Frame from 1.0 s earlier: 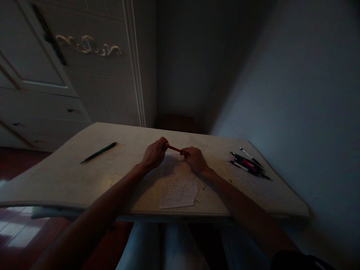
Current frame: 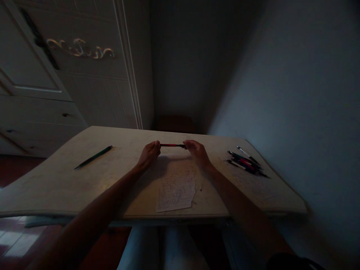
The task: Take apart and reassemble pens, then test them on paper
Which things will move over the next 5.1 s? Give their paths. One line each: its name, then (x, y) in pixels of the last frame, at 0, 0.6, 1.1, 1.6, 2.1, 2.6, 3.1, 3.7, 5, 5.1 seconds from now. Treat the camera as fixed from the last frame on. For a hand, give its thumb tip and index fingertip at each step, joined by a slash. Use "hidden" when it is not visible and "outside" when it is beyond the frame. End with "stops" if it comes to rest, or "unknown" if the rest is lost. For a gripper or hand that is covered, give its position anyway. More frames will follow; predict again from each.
black pen grip section: (181, 146) (185, 148) (186, 149) (186, 154) stops
left hand: (160, 140)/(157, 151) (164, 144)/(161, 155) (163, 144)/(163, 155) (165, 146)/(165, 152) (165, 147)/(166, 148) (161, 142)/(159, 156) (167, 148)/(167, 147) (162, 147)/(166, 147) (164, 147)/(164, 148) (164, 146)/(161, 154)
right hand: (184, 142)/(182, 144) (182, 145)/(182, 150) (185, 144)/(183, 154) (179, 158)/(176, 157) (181, 156)/(176, 159) (181, 154)/(175, 153) (183, 153)/(178, 153) stops

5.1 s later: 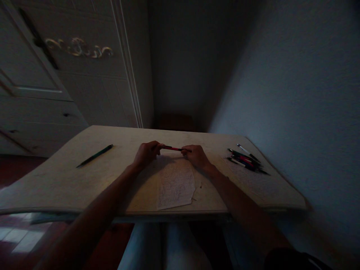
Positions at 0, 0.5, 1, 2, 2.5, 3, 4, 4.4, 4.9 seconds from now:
left hand: (164, 144)/(161, 152) (165, 146)/(163, 149) (166, 148)/(164, 147) (162, 143)/(160, 154) (164, 144)/(160, 155) (163, 147)/(162, 147) (162, 150)/(163, 151) (169, 154)/(171, 151) (165, 151)/(167, 151)
right hand: (182, 152)/(178, 152) (183, 152)/(179, 153) (183, 152)/(179, 153) (182, 153)/(178, 153) (183, 152)/(179, 152) (188, 151)/(185, 148) (187, 152)/(183, 150) (182, 152)/(179, 150) (192, 148)/(187, 146)

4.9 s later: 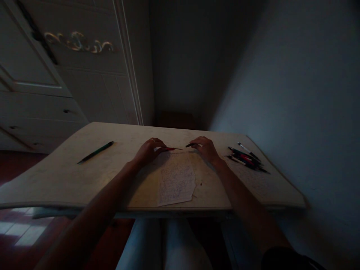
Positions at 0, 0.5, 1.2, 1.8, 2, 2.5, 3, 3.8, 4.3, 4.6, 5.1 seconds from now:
red pen barrel: (168, 149) (168, 149) (167, 149) (168, 149) (168, 149) (166, 149) (166, 149) (167, 149) (167, 148) (161, 143) (161, 151)
black pen grip section: (191, 145) (190, 145) (188, 149) (191, 144) (191, 142) (192, 143) (191, 151) (190, 152) stops
left hand: (166, 148)/(167, 148) (166, 148)/(168, 148) (166, 148)/(168, 147) (167, 149)/(168, 150) (166, 150)/(169, 151) (163, 142)/(162, 140) (133, 136)/(139, 131) (165, 151)/(169, 148) (164, 151)/(168, 150) (159, 145)/(163, 141) (163, 155)/(164, 154)
right hand: (192, 146)/(188, 143) (191, 147)/(187, 144) (190, 149)/(185, 148) (193, 146)/(189, 143) (194, 144)/(190, 139) (196, 142)/(195, 143) (210, 128)/(211, 139) (186, 148)/(189, 152) (184, 153)/(182, 151) (183, 155)/(180, 152) (182, 155)/(180, 153)

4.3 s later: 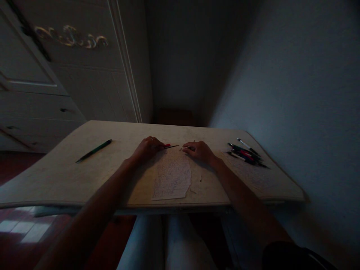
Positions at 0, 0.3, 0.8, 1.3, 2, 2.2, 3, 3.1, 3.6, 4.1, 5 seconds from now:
red pen barrel: (166, 146) (160, 141) (160, 149) (163, 150) (157, 142) (157, 143) (156, 141) stops
left hand: (163, 148)/(167, 147) (158, 142)/(162, 138) (162, 152)/(163, 151) (163, 152)/(165, 152) (161, 144)/(160, 145) (161, 144)/(162, 143) (162, 140)/(161, 141) (161, 138)/(158, 138) (164, 139)/(162, 138) (165, 141)/(163, 139) (167, 144)/(165, 140)
right hand: (184, 150)/(182, 148) (182, 152)/(180, 149) (181, 152)/(179, 150) (183, 149)/(180, 148) (175, 150)/(170, 145) (174, 150)/(170, 148) (171, 149)/(170, 150) (173, 147)/(172, 147) (180, 144)/(175, 143) stops

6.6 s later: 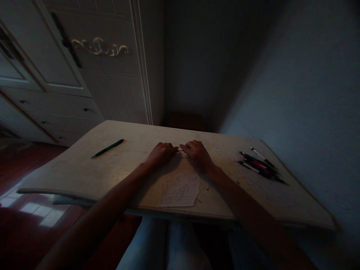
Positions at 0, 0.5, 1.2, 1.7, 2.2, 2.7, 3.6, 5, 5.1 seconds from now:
thin ink refill: (179, 151) (182, 144) (181, 143) (180, 144) (181, 147) (183, 148) (183, 147) (181, 154) (181, 154)
right hand: (184, 151)/(178, 147) (191, 142)/(191, 131) (191, 156)/(188, 155) (194, 146)/(192, 147) (193, 147)/(192, 149) (192, 148)/(191, 150) (192, 146)/(191, 149) (186, 153)/(184, 155) (186, 152)/(184, 154)

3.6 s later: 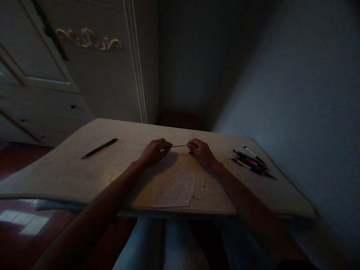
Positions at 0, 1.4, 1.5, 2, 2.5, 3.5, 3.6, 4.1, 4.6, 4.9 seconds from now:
black pen grip section: (191, 152) (191, 152) (191, 152) (191, 152) (191, 152) (191, 152) (191, 152) (191, 152) (190, 147) (190, 144)
thin ink refill: (179, 146) (177, 153) (177, 152) (177, 152) (177, 150) (171, 132) (174, 136) (174, 144) stops
left hand: (169, 148)/(174, 147) (171, 155)/(176, 153) (171, 154)/(176, 153) (172, 154)/(177, 153) (172, 153)/(176, 150) (171, 140)/(171, 139) (172, 143)/(172, 142) (169, 147)/(172, 146) (169, 150)/(172, 145) (169, 150)/(170, 148)
right hand: (188, 145)/(187, 147) (182, 152)/(180, 154) (182, 151)/(180, 153) (179, 151)/(178, 153) (180, 149)/(180, 151) (196, 136)/(193, 137) (200, 136)/(197, 134) (200, 146)/(193, 142) (189, 148)/(188, 147) (189, 146)/(188, 145)

